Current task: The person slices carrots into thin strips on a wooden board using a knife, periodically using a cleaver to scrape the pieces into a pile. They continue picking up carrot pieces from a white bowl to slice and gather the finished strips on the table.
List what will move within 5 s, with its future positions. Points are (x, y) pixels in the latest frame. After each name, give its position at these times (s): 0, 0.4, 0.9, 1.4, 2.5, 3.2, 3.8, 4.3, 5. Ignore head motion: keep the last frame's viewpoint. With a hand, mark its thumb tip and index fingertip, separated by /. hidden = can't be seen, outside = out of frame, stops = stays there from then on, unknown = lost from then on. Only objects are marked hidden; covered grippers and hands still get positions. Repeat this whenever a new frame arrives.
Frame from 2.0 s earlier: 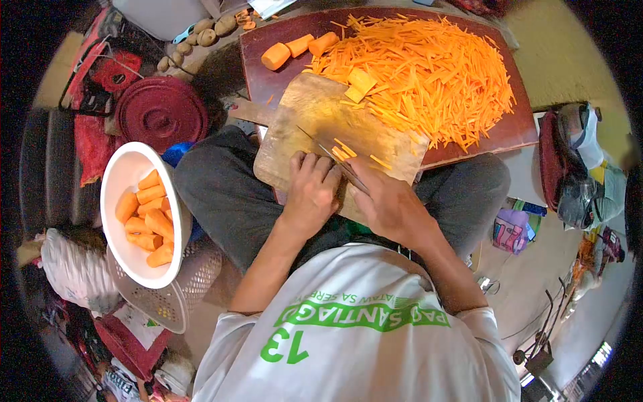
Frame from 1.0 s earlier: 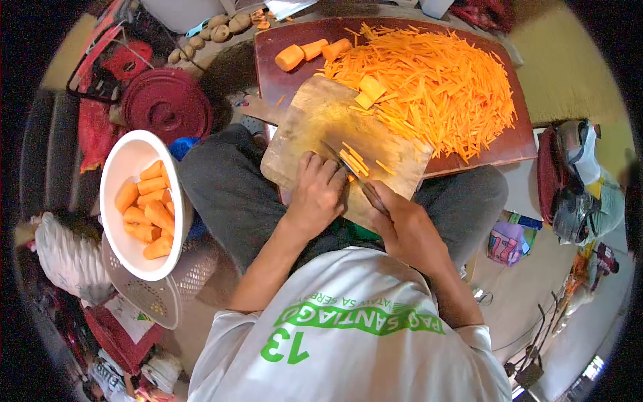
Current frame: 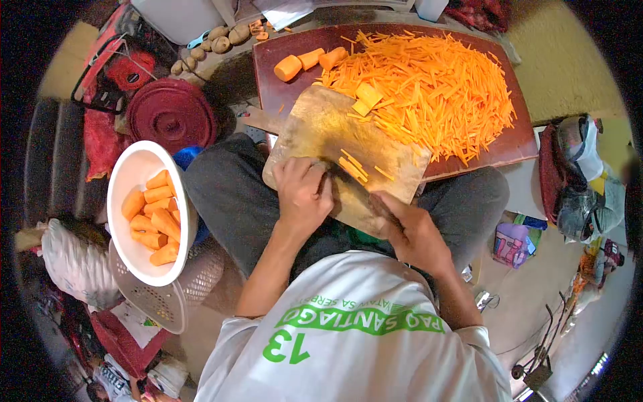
kitchen knife with wooden handle: (364, 191) (397, 169) (417, 132) (419, 121) (382, 186) (367, 170) (367, 175) (374, 186) (358, 173)
carrot slice cut into strips: (353, 168) (378, 145) (395, 121) (395, 125) hidden hidden hidden hidden hidden
flat carrot slice: (369, 94) (369, 94) (369, 94) (364, 91) (361, 163) (362, 166) (364, 170) (359, 170) (345, 159)
left hand: (325, 179)/(323, 171) (329, 175)/(325, 174) (353, 130)/(351, 113) (369, 105)/(365, 75) (356, 188)/(364, 168) (355, 188)/(361, 170) (351, 186)/(359, 169) (350, 184)/(353, 173) (349, 184)/(349, 173)
right hand: (382, 221)/(378, 193) (418, 195)/(412, 168) (437, 163)/(433, 137) (437, 152)/(434, 128) (399, 223)/(397, 190) (384, 202)/(380, 174) (387, 209)/(384, 182) (392, 220)/(387, 194) (375, 200)/(370, 177)

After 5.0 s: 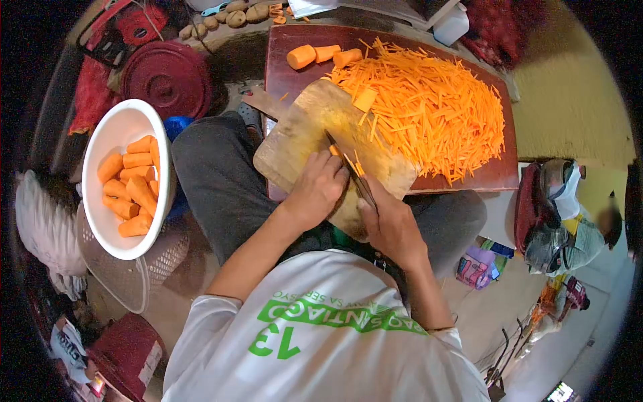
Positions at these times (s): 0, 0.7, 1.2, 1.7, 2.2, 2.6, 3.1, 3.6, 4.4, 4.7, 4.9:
kitchen knife with wooden handle: (354, 174) (356, 178) (350, 165) (355, 170) (360, 178) (359, 177) (356, 178) (353, 174) (370, 173) (353, 191) (360, 186)
flat carrot slice: (341, 158) (352, 169) (353, 169) (352, 174) (353, 175) (352, 175) (353, 174) (356, 171) (349, 168) (353, 171) (355, 169)
left hand: (341, 183)/(342, 173) (343, 188)/(345, 178) (342, 189)/(345, 176) (336, 197)/(346, 171) (337, 195)/(348, 170) (338, 190)/(344, 172) (335, 197)/(344, 172) (337, 193)/(342, 174) (340, 174)/(338, 164) (314, 146)/(313, 139) (319, 149)/(316, 143)
right hand: (365, 203)/(364, 180) (364, 210)/(367, 186) (363, 197)/(362, 174) (367, 201)/(366, 178) (368, 210)/(369, 185) (369, 210)/(369, 186) (367, 212)/(367, 188) (361, 205)/(360, 185) (375, 206)/(377, 181) (362, 229)/(364, 199) (373, 220)/(373, 193)

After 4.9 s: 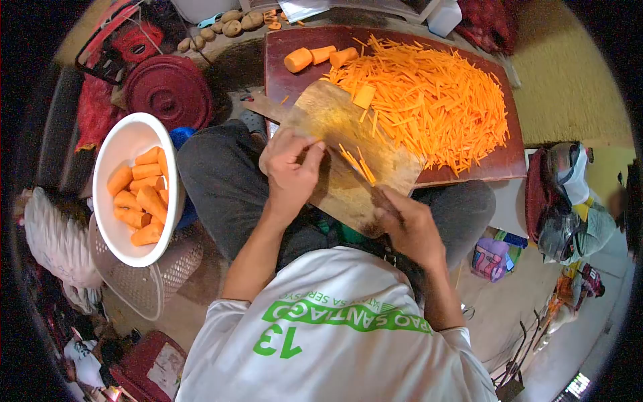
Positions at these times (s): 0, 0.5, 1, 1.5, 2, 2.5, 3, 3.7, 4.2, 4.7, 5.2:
kitchen knife with wooden handle: (364, 181) (416, 140) (417, 132) (414, 137) (412, 141) (416, 144) (413, 140) (419, 126) (418, 126) (407, 170) (400, 140)
flat carrot slice: (358, 165) (399, 137) hidden hidden hidden hidden hidden hidden hidden hidden hidden
flat carrot slice: (365, 95) (365, 95) (365, 95) (365, 95) (365, 95) (365, 95) (365, 95) (356, 87) (362, 105) (345, 156) (348, 159)
left hand: (321, 147)/(317, 142) (343, 165)/(343, 158) (400, 122)/(405, 91) (397, 88)/(396, 70) (397, 125)/(403, 87) (398, 122)/(406, 93) (354, 73)/(358, 61) (351, 94)/(359, 79) (352, 101)/(362, 93) (340, 154)/(351, 142) (338, 170)/(345, 156)
right hand: (379, 215)/(378, 188) (431, 164)/(428, 147) (416, 164)/(423, 143) (417, 168)/(421, 143) (412, 168)/(414, 146) (415, 173)/(414, 148) (420, 177)/(424, 150) (427, 157)/(432, 137) (423, 154)/(428, 136) (418, 199)/(419, 180) (407, 165)/(407, 148)

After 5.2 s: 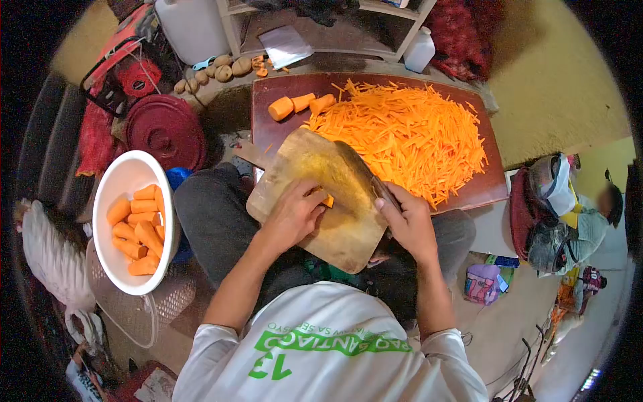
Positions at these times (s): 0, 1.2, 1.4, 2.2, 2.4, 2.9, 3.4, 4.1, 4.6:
kitchen knife with wooden handle: (371, 181) (356, 216) (357, 216) (344, 198) (347, 205) (339, 199) (337, 195) (341, 204) (334, 201)
right hand: (378, 204)/(379, 188) (368, 249)/(370, 220) (370, 246)/(370, 216) (358, 229)/(357, 202) (357, 235)/(358, 209) (353, 227)/(351, 202) (349, 219)/(346, 200) (354, 229)/(351, 209) (345, 224)/(341, 204)

